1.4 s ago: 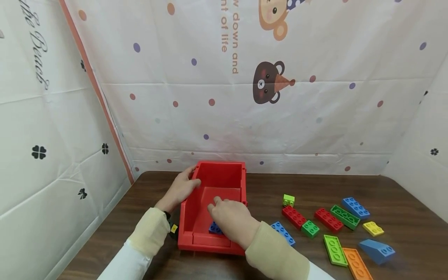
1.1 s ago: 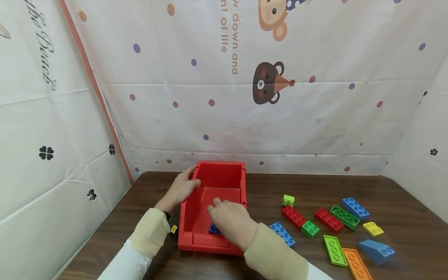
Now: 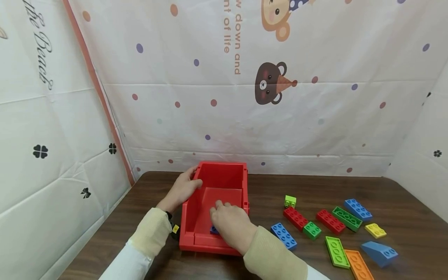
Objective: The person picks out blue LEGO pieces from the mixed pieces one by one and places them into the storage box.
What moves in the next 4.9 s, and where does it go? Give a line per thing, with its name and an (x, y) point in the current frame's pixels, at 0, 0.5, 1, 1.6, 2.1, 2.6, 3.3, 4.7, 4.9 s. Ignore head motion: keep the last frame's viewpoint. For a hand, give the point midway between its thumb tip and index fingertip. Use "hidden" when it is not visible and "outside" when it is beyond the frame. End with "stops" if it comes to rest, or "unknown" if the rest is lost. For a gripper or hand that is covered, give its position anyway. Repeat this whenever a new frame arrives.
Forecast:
right hand: (218, 230) (219, 229) (219, 230) (220, 232) (219, 230) (218, 232) (221, 216) (253, 182) (261, 180)

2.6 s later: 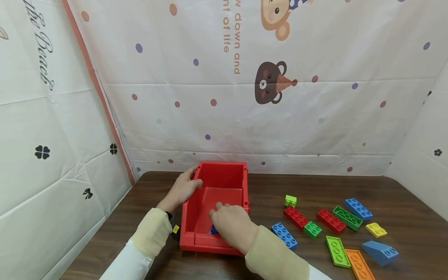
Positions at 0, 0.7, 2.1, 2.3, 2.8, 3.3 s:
right hand: (218, 232) (221, 216) (253, 182) (261, 179) (278, 174) (291, 169)

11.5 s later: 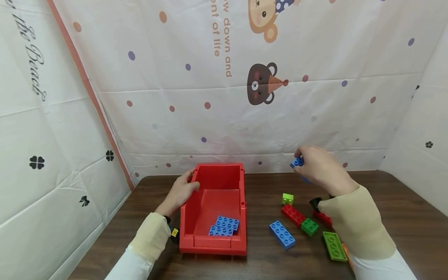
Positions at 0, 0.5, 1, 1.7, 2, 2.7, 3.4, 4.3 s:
blue 2x4 LEGO brick: (302, 169) (290, 169) (283, 172) (272, 165) (264, 167) (251, 166) (226, 170) (214, 178)
right hand: (297, 164) (287, 168) (279, 172) (269, 166) (261, 167) (246, 164) (221, 168) (210, 175)

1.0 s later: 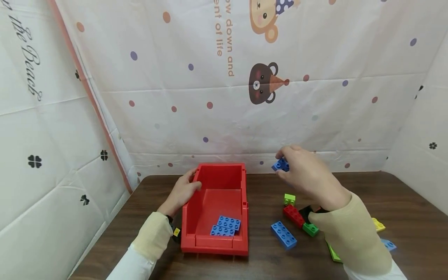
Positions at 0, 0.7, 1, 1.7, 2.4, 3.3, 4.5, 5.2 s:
blue 2x4 LEGO brick: (283, 168) (272, 160) (264, 162) (251, 161) (226, 165) (215, 173) (211, 180) (213, 185)
right hand: (279, 167) (269, 161) (261, 162) (246, 159) (221, 162) (211, 170) (207, 178) (210, 183)

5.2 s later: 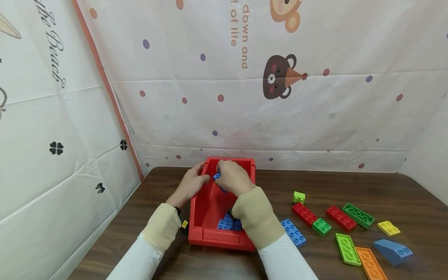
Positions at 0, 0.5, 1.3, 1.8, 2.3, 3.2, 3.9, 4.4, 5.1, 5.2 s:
blue 2x4 LEGO brick: (221, 181) (220, 181) (220, 175) (221, 170) (221, 173) (225, 189) (223, 194) (222, 200) stops
right hand: (217, 180) (216, 179) (215, 173) (217, 167) (217, 171) (216, 188) (215, 195) (215, 201) stops

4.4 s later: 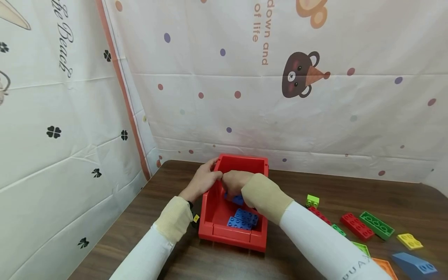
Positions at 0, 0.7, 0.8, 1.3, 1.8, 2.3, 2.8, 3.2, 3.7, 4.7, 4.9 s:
right hand: (227, 199) (228, 200) (228, 200) (229, 199) (228, 200) (227, 199) (225, 193) (225, 186) (223, 182) (225, 174) (225, 172)

